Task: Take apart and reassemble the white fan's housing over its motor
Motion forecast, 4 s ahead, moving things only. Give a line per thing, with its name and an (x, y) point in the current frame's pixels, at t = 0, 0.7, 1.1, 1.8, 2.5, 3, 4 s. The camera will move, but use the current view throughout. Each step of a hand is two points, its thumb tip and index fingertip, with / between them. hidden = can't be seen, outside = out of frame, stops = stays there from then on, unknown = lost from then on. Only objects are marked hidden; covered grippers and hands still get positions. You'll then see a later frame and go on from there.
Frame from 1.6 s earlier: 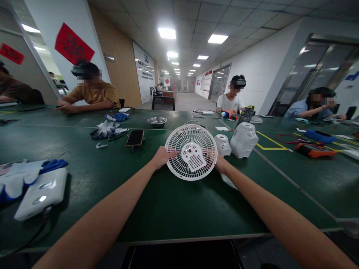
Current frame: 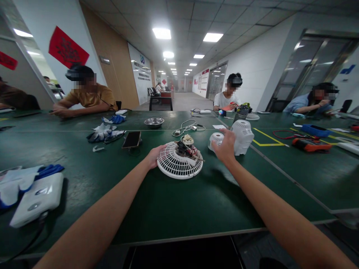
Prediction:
large white fan housing: (242, 137) (238, 134) (232, 126) (238, 131) (235, 132) stops
right hand: (215, 140)/(219, 130) (230, 144)/(245, 139) (222, 136)/(241, 131) (231, 138)/(248, 133) (231, 134)/(246, 131) (232, 133)/(246, 130) (233, 136)/(249, 126)

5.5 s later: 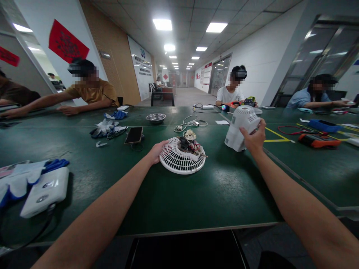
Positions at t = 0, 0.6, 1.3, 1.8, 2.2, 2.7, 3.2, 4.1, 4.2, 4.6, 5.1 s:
white round fan grille with motor: (183, 155) (183, 154) (183, 154) (183, 154) (183, 155) (184, 158) (183, 159) (181, 164) (181, 164) (180, 167) (180, 167)
small white motor cover: hidden hidden (209, 133) (204, 132) (201, 132) (195, 132) (190, 135) (187, 141) (187, 141) (187, 143) (186, 144)
left hand: (169, 142)/(173, 141) (170, 142)/(174, 142) (170, 142)/(173, 142) (171, 141)/(172, 142) (170, 142)/(170, 139) (175, 147)/(179, 143) (175, 147)/(178, 142) (182, 151)/(178, 145) (182, 152)/(179, 145) (182, 153)/(179, 146) (183, 156)/(182, 144)

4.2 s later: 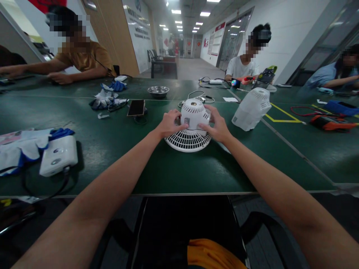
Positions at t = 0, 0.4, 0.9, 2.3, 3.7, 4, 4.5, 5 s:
left hand: (189, 126)/(185, 120) (189, 127)/(185, 120) (189, 130)/(189, 119) (191, 131)/(188, 102) (182, 116)/(181, 108) (179, 117)/(180, 114) stops

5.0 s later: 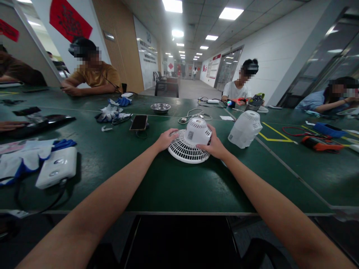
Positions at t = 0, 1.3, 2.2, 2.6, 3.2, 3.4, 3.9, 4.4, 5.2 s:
white round fan grille with motor: (189, 149) (191, 137) stops
small white motor cover: (198, 132) (205, 132) (220, 135) (220, 135) hidden hidden hidden hidden (207, 130)
large white fan housing: (245, 129) (245, 129) (241, 126) (249, 114) (234, 122) (242, 123) (242, 125) (247, 124) (243, 130)
right hand: (197, 146)/(205, 124) (205, 133)/(207, 127) (234, 135)/(248, 130) (236, 125)/(249, 124) (229, 131)/(241, 125) (239, 131)/(250, 126) (243, 127)/(256, 121) (247, 127)/(265, 118) (204, 136)/(214, 133)

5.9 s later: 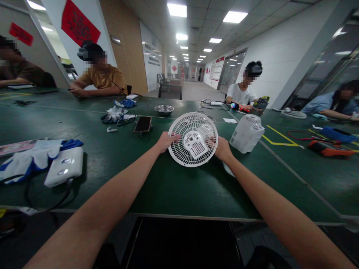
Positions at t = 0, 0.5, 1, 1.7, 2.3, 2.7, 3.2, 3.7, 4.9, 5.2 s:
white round fan grille with motor: (193, 140) (189, 135) (186, 145) (186, 150) stops
left hand: (182, 135)/(180, 136) (178, 130)/(177, 131) (170, 123)/(177, 133) (175, 134)/(180, 135) stops
right hand: (206, 139)/(207, 142) (203, 135)/(193, 138) (198, 147)/(206, 128) (206, 140)/(212, 127) (220, 131)/(223, 130) (221, 131)/(221, 130) stops

